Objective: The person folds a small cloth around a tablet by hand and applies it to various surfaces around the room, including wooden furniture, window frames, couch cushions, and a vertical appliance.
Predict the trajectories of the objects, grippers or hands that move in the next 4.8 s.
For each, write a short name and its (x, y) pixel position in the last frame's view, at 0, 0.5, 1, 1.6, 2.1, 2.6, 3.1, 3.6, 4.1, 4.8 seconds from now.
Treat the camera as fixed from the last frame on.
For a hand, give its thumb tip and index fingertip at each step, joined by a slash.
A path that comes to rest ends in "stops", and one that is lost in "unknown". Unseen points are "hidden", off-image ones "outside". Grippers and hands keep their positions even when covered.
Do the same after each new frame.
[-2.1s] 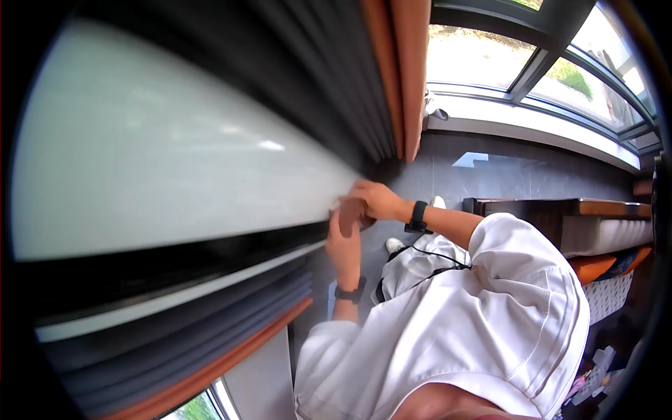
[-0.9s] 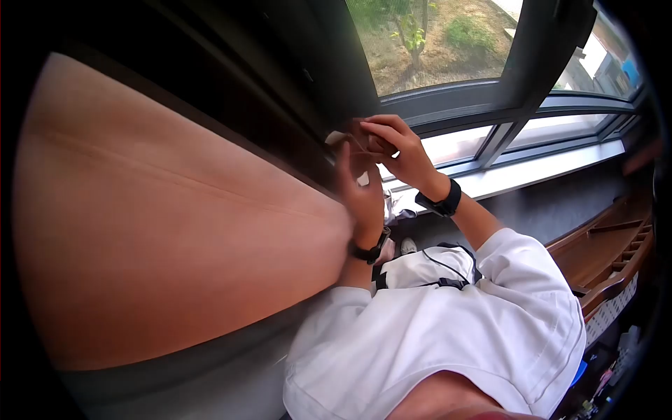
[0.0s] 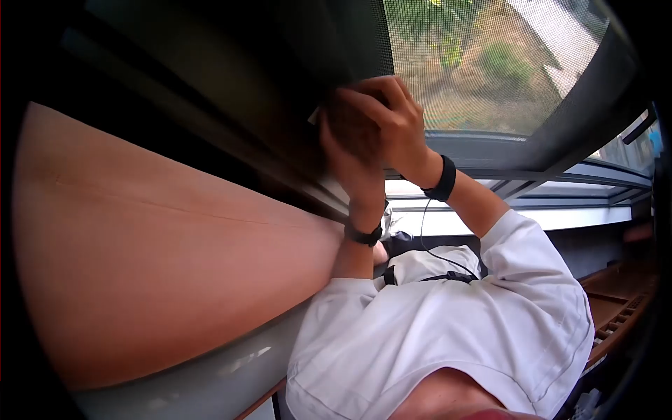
brown cloth with white tag: (352, 126) (365, 145) (420, 143) (451, 119) (447, 155) (566, 130) (553, 161) (592, 149) (605, 181) hidden
left hand: (344, 130)/(336, 106) (370, 153)/(350, 133) (416, 155)/(413, 135) (451, 133)/(446, 108) (440, 164)/(443, 146) (555, 137)/(571, 123) (545, 165)/(558, 153) (584, 156)/(601, 146) (593, 187)/(606, 176) unknown
right hand: (357, 114)/(345, 92) (372, 141)/(367, 119) (428, 146)/(429, 130) (454, 121)/(465, 106) (448, 157)/(459, 145) (558, 132)/(578, 125) (548, 160)/(561, 152) (589, 152)/(602, 143) (600, 181)/(617, 173) unknown

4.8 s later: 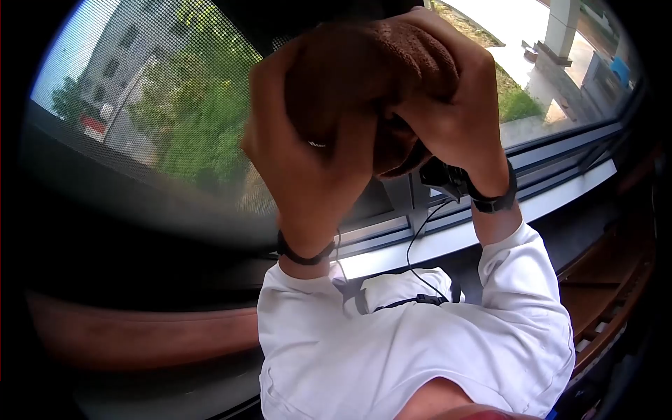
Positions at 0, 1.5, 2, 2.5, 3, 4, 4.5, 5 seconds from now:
brown cloth with white tag: (362, 89) (413, 196) (455, 175) (468, 133) (506, 127) (543, 114) (528, 114) (548, 120)
left hand: (353, 102)/(306, 41) (406, 202)/(409, 186) (442, 188)/(452, 163) (463, 155)/(460, 126) (501, 136)/(503, 118) (535, 120)/(546, 103) (522, 117)/(525, 100) (541, 123)/(549, 107)
right hand: (382, 88)/(369, 37) (413, 184)/(420, 173) (447, 166)/(464, 159) (465, 127)/(479, 108) (502, 127)/(513, 112) (537, 118)/(550, 104) (523, 118)/(531, 103) (541, 119)/(550, 110)

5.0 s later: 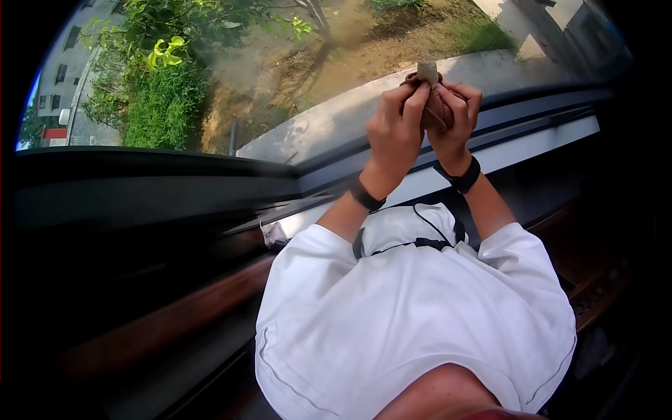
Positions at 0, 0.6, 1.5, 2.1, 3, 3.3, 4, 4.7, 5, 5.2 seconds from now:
brown cloth with white tag: (432, 103) (347, 169) (384, 163) (371, 161) (508, 121) (547, 100) (541, 79) (561, 79) (561, 73) (598, 56)
left hand: (418, 107)/(426, 84) (344, 177)/(337, 160) (378, 171)/(374, 154) (368, 168)/(360, 153) (501, 129)/(499, 111) (535, 108)/(544, 83) (531, 83)/(543, 62) (550, 81)/(561, 63) (552, 73)/(561, 52) (590, 52)/(603, 37)
right hand: (422, 99)/(436, 85) (359, 169)/(347, 158) (394, 164)/(384, 151) (380, 163)/(369, 153) (516, 122)/(511, 111) (545, 109)/(554, 86) (531, 84)/(548, 67) (550, 81)/(567, 66) (551, 76)/(567, 57) (584, 53)/(603, 42)

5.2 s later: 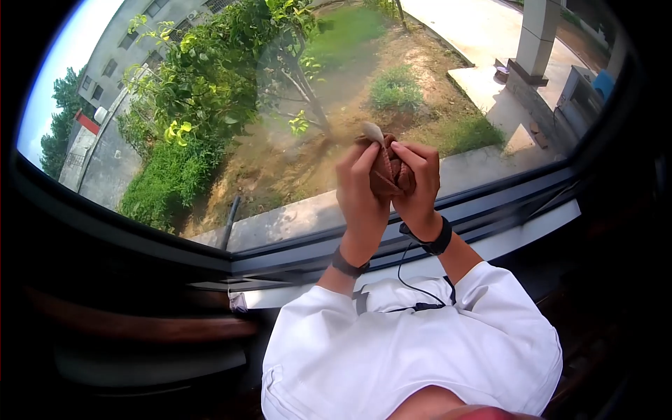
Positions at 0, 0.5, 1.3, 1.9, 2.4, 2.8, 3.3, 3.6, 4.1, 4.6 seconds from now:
brown cloth with white tag: (387, 168) (413, 202) (364, 228) (390, 232) (336, 249) (367, 241) (464, 212) (524, 193) (576, 157) (582, 126)
left hand: (383, 166)/(377, 143) (402, 212)/(406, 188) (356, 236)/(354, 215) (382, 242)/(380, 223) (332, 252)/(330, 240) (364, 247)/(360, 231) (459, 220)/(459, 203) (522, 194)/(521, 184) (577, 167)/(571, 145) (578, 137)/(585, 126)
right hand: (382, 170)/(396, 145) (410, 200)/(415, 186) (368, 228)/(364, 214) (399, 237)/(389, 221) (348, 253)/(337, 238) (378, 245)/(368, 230) (473, 217)/(467, 203) (529, 196)/(526, 185) (575, 165)/(578, 144) (580, 135)/(586, 124)

